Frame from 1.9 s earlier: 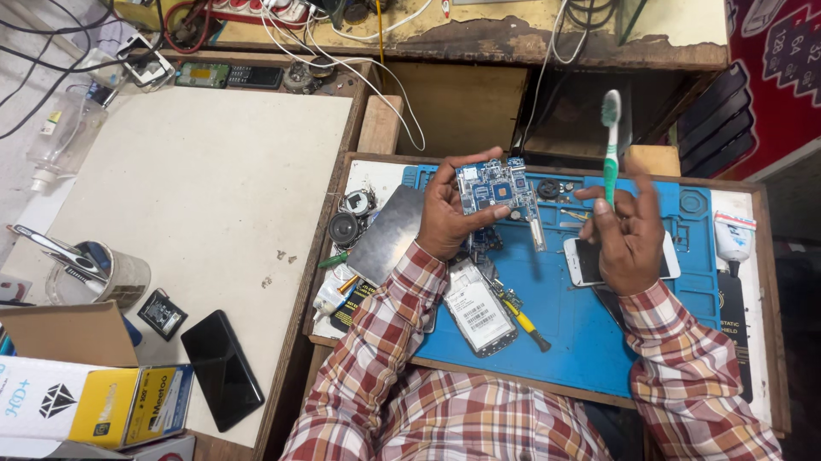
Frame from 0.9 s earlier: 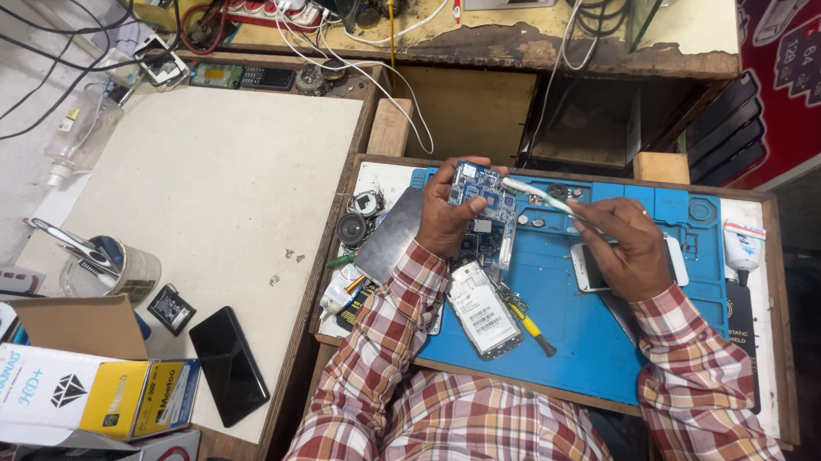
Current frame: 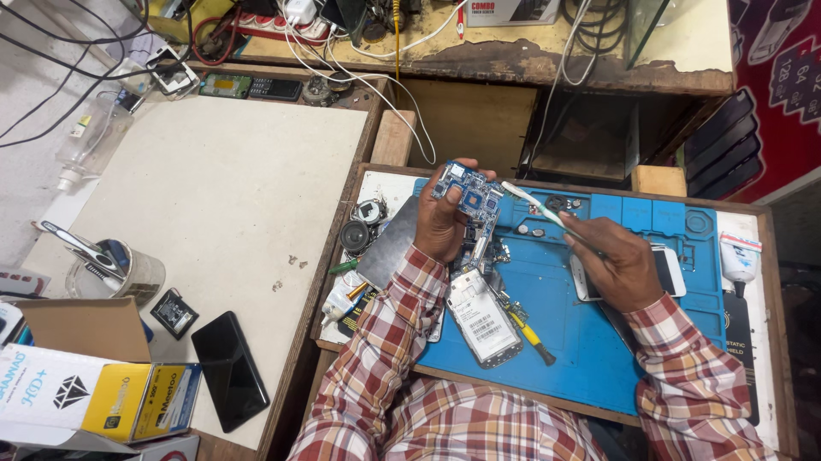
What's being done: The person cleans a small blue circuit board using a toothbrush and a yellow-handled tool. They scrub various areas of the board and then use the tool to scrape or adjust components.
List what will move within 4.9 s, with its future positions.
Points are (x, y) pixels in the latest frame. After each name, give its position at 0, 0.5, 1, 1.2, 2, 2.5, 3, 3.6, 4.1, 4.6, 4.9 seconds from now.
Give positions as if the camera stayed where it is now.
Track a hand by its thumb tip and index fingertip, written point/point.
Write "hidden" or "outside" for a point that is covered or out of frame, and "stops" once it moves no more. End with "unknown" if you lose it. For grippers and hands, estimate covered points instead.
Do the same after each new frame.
small blue circuit board: (471, 197) (472, 196) (466, 188) (466, 189) (488, 197) (493, 198) (494, 201) (494, 202) (491, 196) stops
green and white toothbrush: (559, 222) (555, 222) (551, 225) (550, 226) (551, 227) (557, 224) (551, 234) (551, 229) (543, 236) (563, 214) (561, 219)
left hand: (457, 190)/(473, 167) (459, 188)/(476, 165) (440, 181)/(468, 158) (440, 179)/(469, 157) (469, 193)/(492, 164) (504, 219)/(509, 173) (511, 225)/(511, 175) (508, 227)/(504, 174) (502, 219)/(501, 167) (501, 216)/(487, 155) (502, 220)/(493, 159)
right hand: (569, 244)/(562, 216) (563, 246)/(558, 216) (560, 249)/(555, 220) (558, 250)/(553, 220) (558, 245)/(555, 222) (564, 243)/(566, 217) (560, 250)/(559, 227) (560, 247)/(559, 223) (554, 251)/(553, 228) (571, 232)/(571, 210) (572, 236)/(571, 217)

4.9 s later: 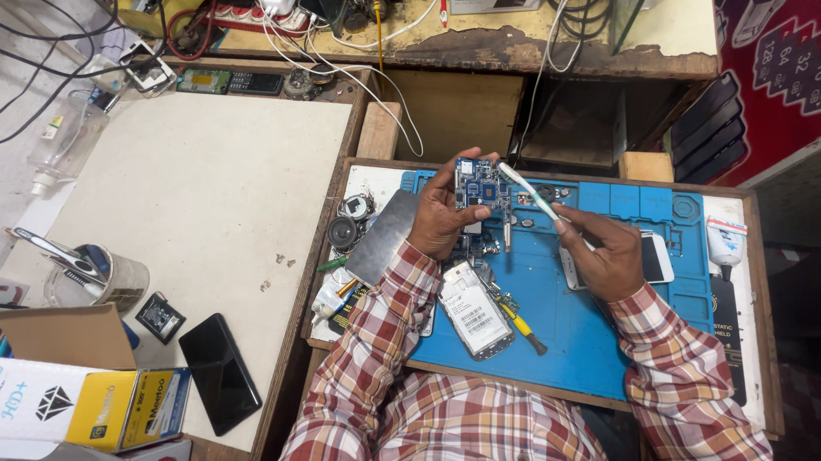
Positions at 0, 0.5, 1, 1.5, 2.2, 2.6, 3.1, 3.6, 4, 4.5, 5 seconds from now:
small blue circuit board: (484, 188) (482, 191) (477, 187) (481, 192) (489, 199) (488, 198) (488, 197) (494, 200) (460, 178) (471, 186) (484, 195)
green and white toothbrush: (549, 211) (545, 218) (538, 223) (544, 216) (536, 222) (532, 224) (532, 224) (536, 220) (551, 206) (541, 214) (541, 218)
left hand: (489, 214)/(479, 152) (490, 216)/(478, 155) (484, 210)/(473, 152) (499, 212)/(483, 153) (509, 224)/(496, 164) (504, 221)/(493, 161) (502, 220)/(491, 160) (506, 229)/(499, 166) (431, 176)/(458, 141) (451, 187)/(475, 148) (477, 206)/(485, 154)
right hand: (560, 228)/(558, 208) (550, 234)/(551, 210) (546, 239)/(545, 215) (551, 233)/(552, 209) (545, 240)/(544, 217) (542, 243)/(540, 220) (543, 243)/(541, 221) (546, 239)/(545, 215) (561, 225)/(560, 204) (551, 232)/(550, 211) (550, 236)/(550, 213)

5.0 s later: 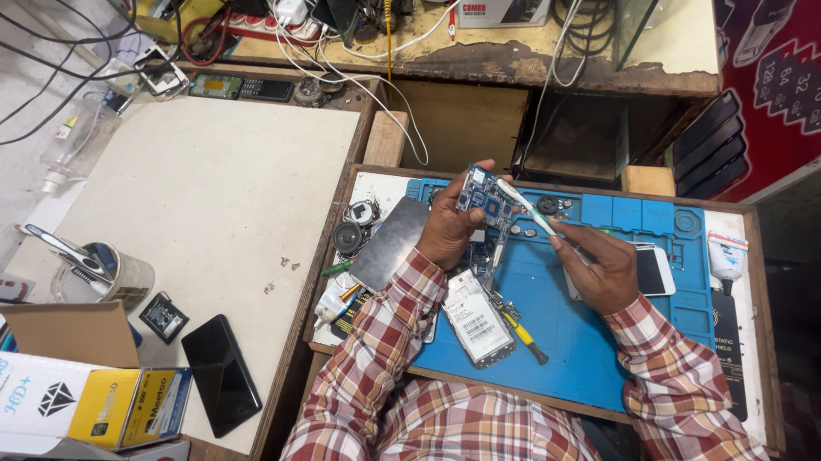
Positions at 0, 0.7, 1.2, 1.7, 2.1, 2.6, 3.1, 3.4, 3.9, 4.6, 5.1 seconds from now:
small blue circuit board: (489, 202) (484, 188) (491, 197) (501, 197) (494, 186) (513, 203) (504, 199) (479, 180) (494, 196) (430, 169) (470, 186)
green and white toothbrush: (545, 227) (529, 240) (537, 221) (543, 222) (530, 236) (537, 229) (536, 232) (531, 238) (544, 220) (537, 225) (538, 226)
left hand: (482, 213)/(491, 163) (490, 212)/(473, 158) (498, 217)/(491, 162) (460, 199)/(494, 161) (464, 195)/(481, 152) (497, 221)/(491, 157) (499, 226)/(495, 163) (482, 209)/(469, 149) (491, 224)/(492, 162) (392, 177)/(442, 148) (434, 189)/(486, 167)
right hand: (554, 244)/(554, 222) (541, 260)/(538, 237) (548, 242)/(549, 218) (552, 242)/(553, 217) (543, 257)/(540, 232) (547, 252)/(546, 227) (547, 254)/(546, 228) (542, 257)/(539, 232) (552, 241)/(553, 216) (546, 245)/(546, 221) (545, 246)/(547, 222)

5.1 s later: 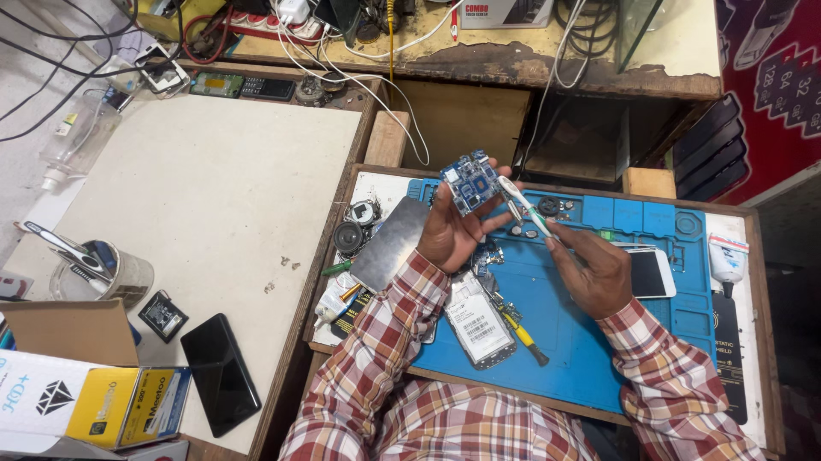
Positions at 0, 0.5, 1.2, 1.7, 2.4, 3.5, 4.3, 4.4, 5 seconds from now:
small blue circuit board: (473, 183) (455, 173) (504, 206) (492, 202) (506, 204) (494, 189) (484, 188) (486, 191) (497, 200)
left hand: (438, 186)/(490, 164) (414, 176)/(467, 151) (476, 203)/(522, 187) (464, 193)/(513, 190) (492, 205)/(511, 169) (492, 207)/(496, 160) (472, 188)/(492, 158) (472, 187)/(498, 161) (461, 185)/(513, 170)

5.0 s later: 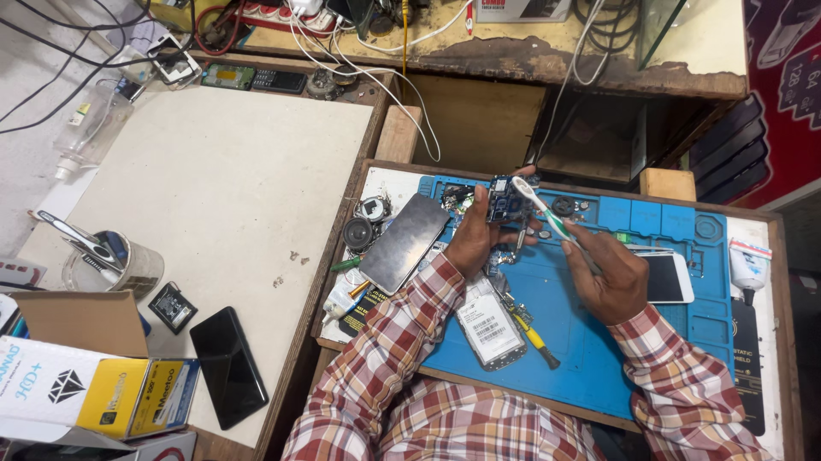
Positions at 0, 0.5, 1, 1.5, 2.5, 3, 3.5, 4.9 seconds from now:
small blue circuit board: (512, 201) (508, 190) (507, 194) (519, 206) (495, 197) (496, 194) (492, 196) (482, 196)
green and white toothbrush: (558, 224) (568, 220) (575, 217) (566, 227) (554, 232) (568, 220) (579, 218) (565, 232)
left hand: (476, 185)/(528, 171) (484, 183)/(515, 160) (509, 221)/(516, 164) (519, 239)/(526, 178) (465, 182)/(513, 177) (471, 181)/(515, 177) (456, 170)/(512, 175) (452, 167)/(503, 180)
right hand: (567, 246)/(568, 220) (575, 240)/(579, 216) (581, 237)/(587, 212) (576, 246)/(577, 221) (567, 250)/(564, 226) (578, 242)/(581, 218) (588, 238)/(595, 214) (576, 252)/(574, 228)

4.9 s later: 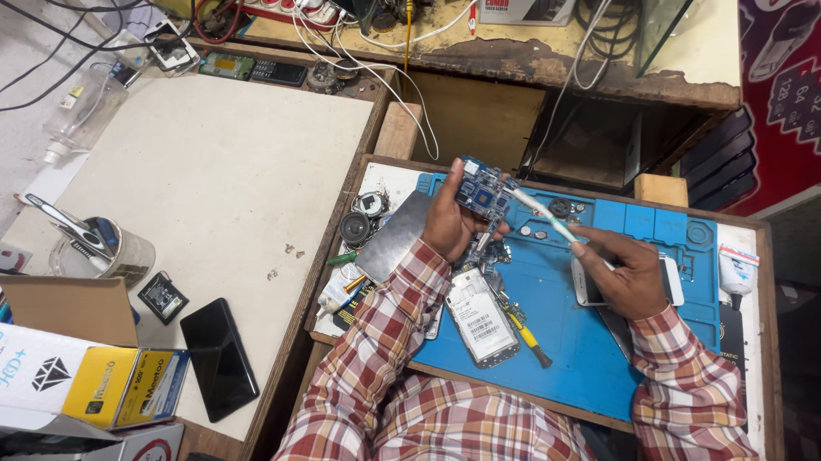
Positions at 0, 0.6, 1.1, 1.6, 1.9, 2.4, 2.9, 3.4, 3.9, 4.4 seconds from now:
green and white toothbrush: (564, 230) (547, 240) (568, 220) (565, 225) (561, 224) (553, 229) (551, 230) (546, 231) (545, 225) (531, 238)
left hand: (455, 162)/(505, 177) (472, 170)/(509, 188) (511, 206)/(503, 212) (503, 203)/(497, 205) (507, 203)/(502, 204) (493, 185)/(507, 183) (451, 170)/(515, 183) (437, 173)/(520, 178) (456, 166)/(522, 170) (450, 170)/(492, 151)
right hand: (575, 251)/(574, 227) (559, 258)/(553, 237) (576, 241)/(579, 219) (569, 246)/(572, 221) (567, 248)/(572, 221) (563, 253)/(562, 225) (562, 251)/(560, 224) (553, 252)/(553, 223) (555, 252)/(554, 224) (545, 260)/(541, 236)

